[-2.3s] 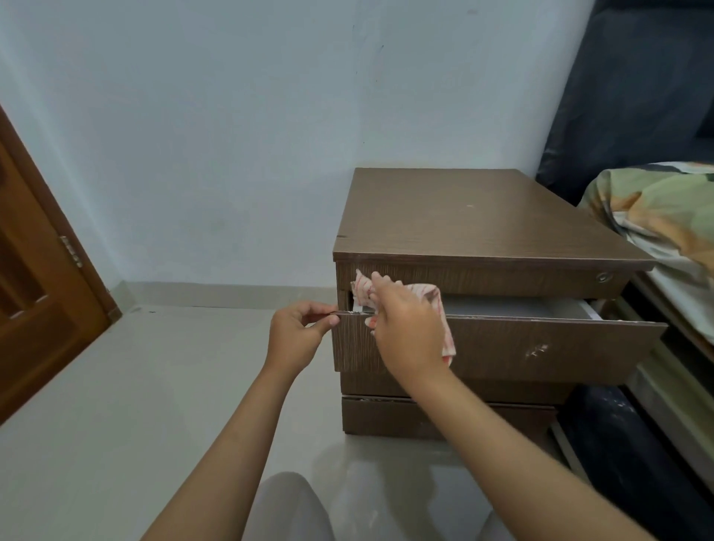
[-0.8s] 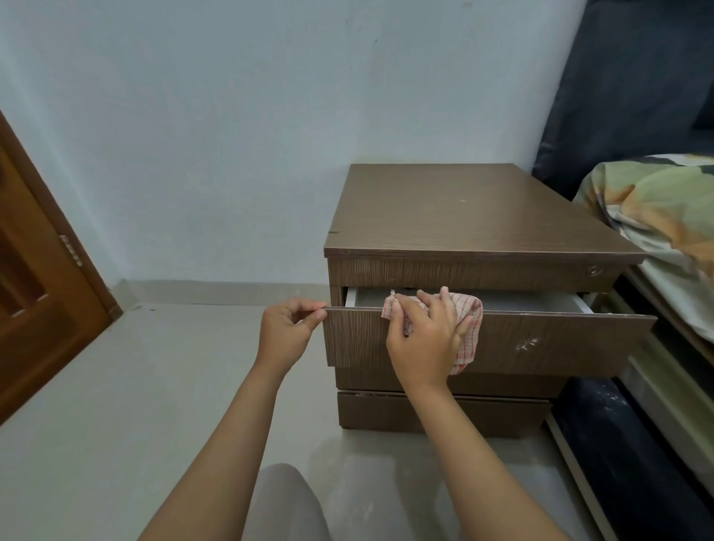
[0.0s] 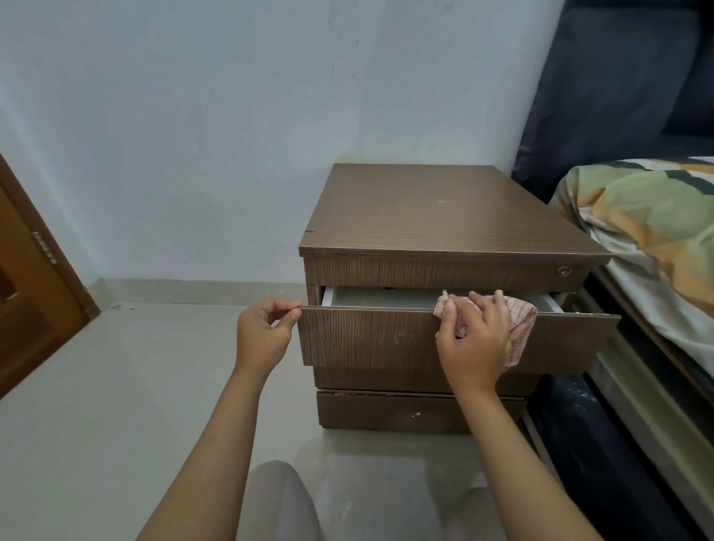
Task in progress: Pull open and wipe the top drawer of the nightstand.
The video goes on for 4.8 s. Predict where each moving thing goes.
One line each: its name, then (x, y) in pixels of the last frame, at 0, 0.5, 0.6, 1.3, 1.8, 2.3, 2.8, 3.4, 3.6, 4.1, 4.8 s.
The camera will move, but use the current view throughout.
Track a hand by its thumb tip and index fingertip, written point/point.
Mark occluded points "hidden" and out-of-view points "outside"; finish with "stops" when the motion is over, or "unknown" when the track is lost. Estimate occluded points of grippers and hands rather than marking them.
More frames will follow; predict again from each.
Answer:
pink checked cloth: (504, 321) (571, 324) (588, 326) (590, 320) (605, 319) (630, 322) (587, 314) (577, 327) (593, 327) (572, 359) (547, 365)
right hand: (453, 307)/(448, 306) (520, 309)/(513, 308) (535, 310)/(528, 308) (604, 305)/(596, 300) (626, 307)/(612, 299) (641, 323)/(634, 313) (589, 313)/(584, 304) (574, 330)/(599, 314) (589, 329)/(618, 316) (602, 359)/(619, 354) (556, 363)/(585, 361)

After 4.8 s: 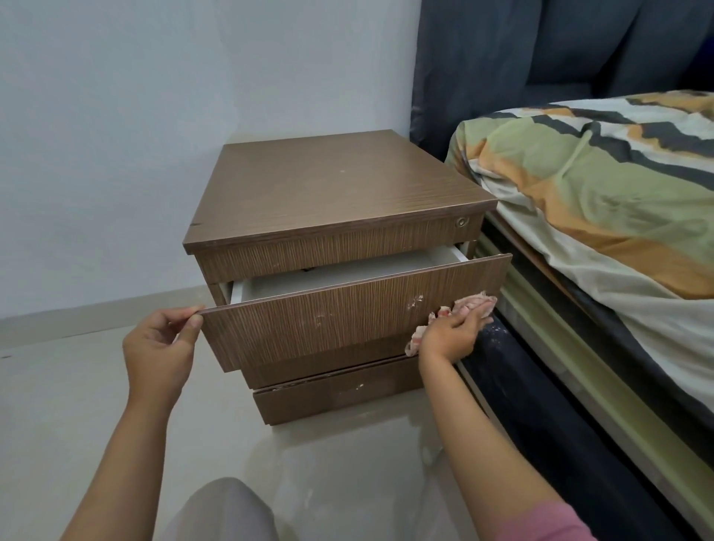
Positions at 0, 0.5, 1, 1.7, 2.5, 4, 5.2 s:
pink checked cloth: (460, 312) (420, 306) (386, 298) (348, 292) (327, 330) (281, 353) (345, 304)
brown wood-grain drawer: (357, 313) (361, 313) (357, 312) (357, 309) (358, 308) (354, 316) (360, 299)
left hand: (199, 318)/(199, 311) (202, 318)/(203, 309) (204, 317)/(203, 305) (208, 313)/(206, 302) (207, 313)/(205, 303) (197, 319)/(201, 308) (210, 304)/(206, 293)
right hand: (466, 309)/(489, 301) (414, 306)/(444, 294) (374, 299)/(406, 282) (338, 294)/(373, 277) (312, 326)/(349, 312) (256, 355)/(299, 338) (328, 303)/(366, 287)

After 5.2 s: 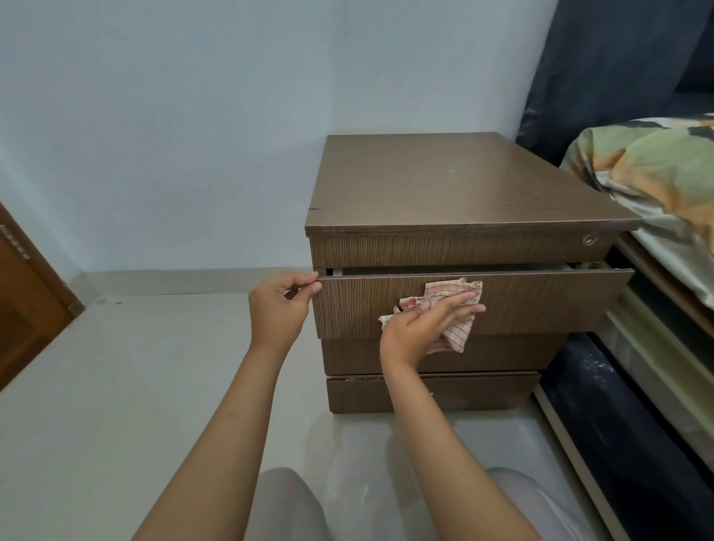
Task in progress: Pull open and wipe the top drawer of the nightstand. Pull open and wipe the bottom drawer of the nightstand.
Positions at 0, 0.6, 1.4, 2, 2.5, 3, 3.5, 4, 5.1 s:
pink checked cloth: (444, 307) (440, 292) (423, 340) (411, 342) (371, 349) (369, 350) (428, 348) (489, 347) (536, 347)
brown wood-grain drawer: (463, 305) (458, 290) (443, 304) stops
brown wood-grain drawer: (441, 356) (441, 356) (441, 356) (437, 363) (439, 373) (439, 374) (442, 376) (430, 376) (434, 376)
left hand: (317, 285)/(316, 274) (317, 270)/(318, 264) (331, 338)/(323, 304) (318, 338)/(319, 306) (323, 346)/(326, 339) stops
right hand: (427, 303)/(470, 292) (420, 288)/(461, 276) (412, 347)/(449, 336) (399, 346)/(434, 335) (359, 354)/(385, 333) (345, 356)/(353, 328) (405, 353)/(413, 327) (470, 348)/(477, 325) (532, 335)/(541, 323)

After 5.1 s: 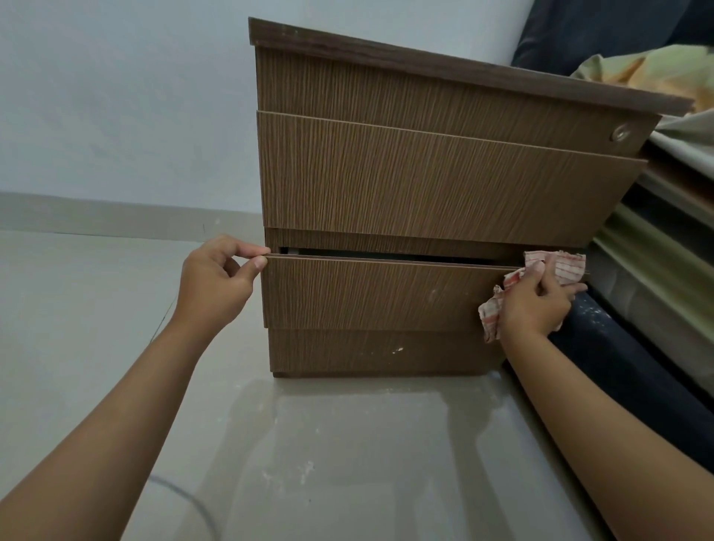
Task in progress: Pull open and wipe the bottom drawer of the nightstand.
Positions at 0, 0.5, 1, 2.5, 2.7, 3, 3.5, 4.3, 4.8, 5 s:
pink checked cloth: (538, 281) (542, 280) (570, 279) (538, 278) (557, 280) (564, 281) (499, 313) (435, 283) (395, 282) (360, 265)
right hand: (536, 265)/(544, 254) (538, 264)/(519, 268) (569, 267)/(571, 261) (529, 279)/(551, 261) (552, 278)/(571, 261) (562, 283)/(594, 270) (495, 309)/(516, 307) (418, 280)/(458, 269) (384, 280)/(422, 265) (338, 269)/(378, 249)

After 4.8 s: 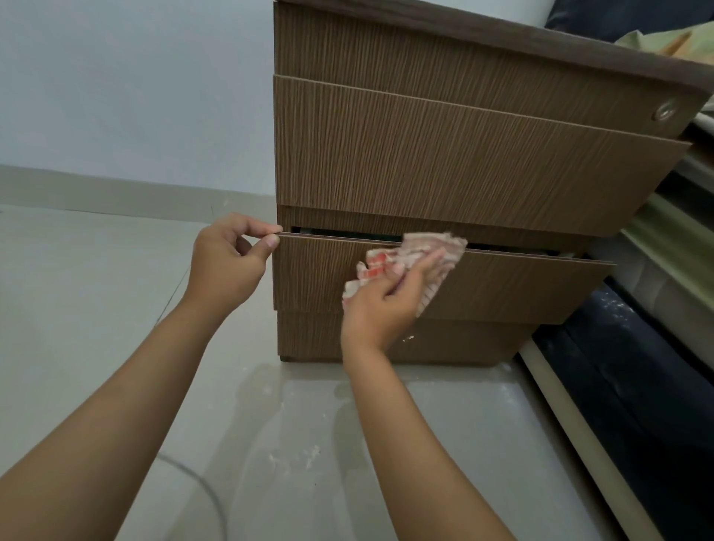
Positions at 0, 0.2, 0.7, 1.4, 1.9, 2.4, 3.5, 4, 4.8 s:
pink checked cloth: (413, 265) (376, 247) (375, 291) (346, 302) (321, 286) (422, 277) (397, 304) (374, 324) (337, 335)
left hand: (275, 234)/(282, 229) (277, 235)/(282, 231) (279, 234)/(284, 230) (276, 233)/(280, 228) (276, 234)/(279, 229) (273, 234)/(278, 229) (283, 310)/(277, 282) (281, 313)/(282, 302) (277, 331)/(282, 322)
right hand: (401, 264)/(442, 249) (354, 250)/(396, 231) (356, 285)/(403, 282) (330, 292)/(379, 301) (290, 278)/(348, 275) (395, 275)/(449, 272) (388, 316)/(418, 295) (365, 334)/(396, 314) (313, 323)/(341, 310)

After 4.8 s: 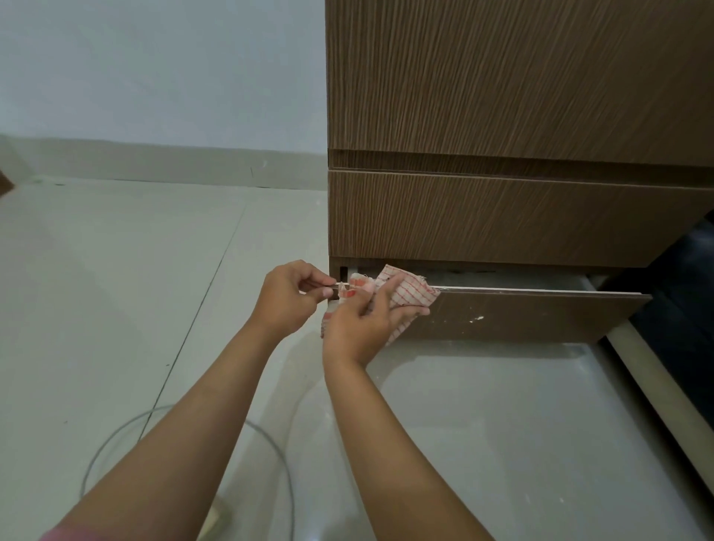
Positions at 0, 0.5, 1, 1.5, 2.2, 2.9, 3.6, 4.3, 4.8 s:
pink checked cloth: (390, 296) (398, 296) (447, 297) (505, 297) (589, 302) (625, 302) (585, 309) (581, 311) (535, 319)
brown wood-grain drawer: (477, 317) (479, 319) (488, 322) (485, 321) (487, 321) (493, 318) (488, 326) stops
right hand: (365, 283)/(395, 269) (359, 280)/(393, 268) (413, 280)/(439, 269) (474, 285)/(499, 276) (572, 289)/(591, 281) (629, 295)/(637, 286) (597, 304)/(620, 296) (577, 306)/(614, 304) (535, 314)/(572, 314)

